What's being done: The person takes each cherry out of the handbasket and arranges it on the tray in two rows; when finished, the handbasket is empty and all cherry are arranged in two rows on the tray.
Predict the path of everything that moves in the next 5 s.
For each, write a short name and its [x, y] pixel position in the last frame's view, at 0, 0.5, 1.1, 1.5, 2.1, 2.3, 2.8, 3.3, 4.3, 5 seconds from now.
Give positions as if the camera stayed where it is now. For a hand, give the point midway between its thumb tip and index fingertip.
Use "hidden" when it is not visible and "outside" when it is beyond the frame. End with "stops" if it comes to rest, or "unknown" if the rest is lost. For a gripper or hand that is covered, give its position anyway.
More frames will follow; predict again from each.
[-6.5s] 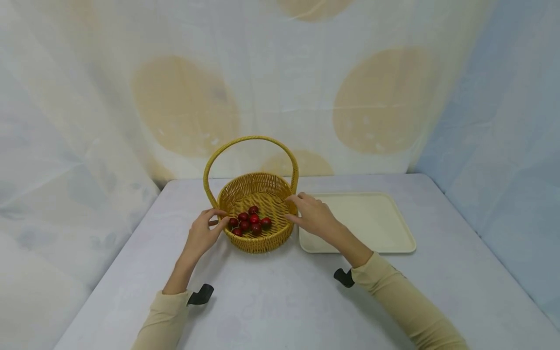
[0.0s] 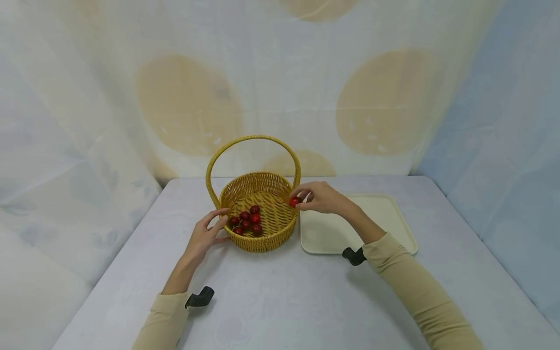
red cherry: [295, 202] [309, 203] [313, 203] [314, 204] [312, 206] [310, 205] [309, 204] [309, 203] [309, 203] hidden
right hand: [295, 204] [309, 204] [313, 203] [314, 204] [313, 205] [311, 203] [309, 202] [307, 199] [304, 195] [281, 205]

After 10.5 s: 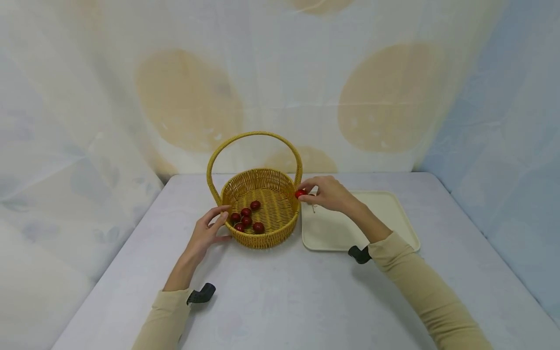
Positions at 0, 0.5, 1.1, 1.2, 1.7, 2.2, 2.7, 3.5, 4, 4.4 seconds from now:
red cherry: [300, 193] [313, 194] [326, 192] [327, 193] [323, 196] [322, 198] [321, 198] [320, 200] hidden hidden
right hand: [300, 197] [312, 195] [325, 193] [326, 194] [323, 195] [322, 197] [322, 197] [319, 186] [302, 190] [283, 200]

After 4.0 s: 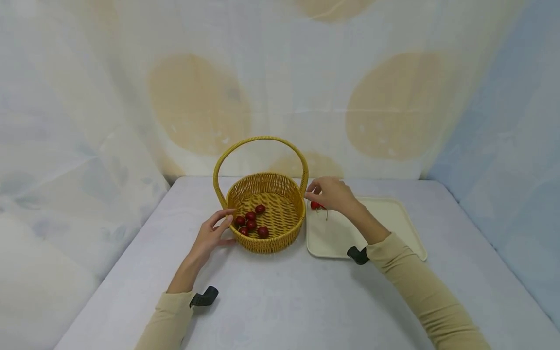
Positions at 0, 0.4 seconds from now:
right hand: [308, 195] [288, 204]

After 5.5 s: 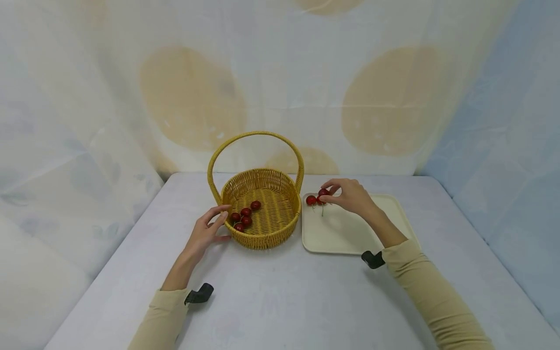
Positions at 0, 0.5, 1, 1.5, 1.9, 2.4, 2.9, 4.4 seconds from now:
right hand: [322, 195] [330, 197] [333, 198] [332, 199] [331, 199] [331, 197] [334, 192] [284, 205]

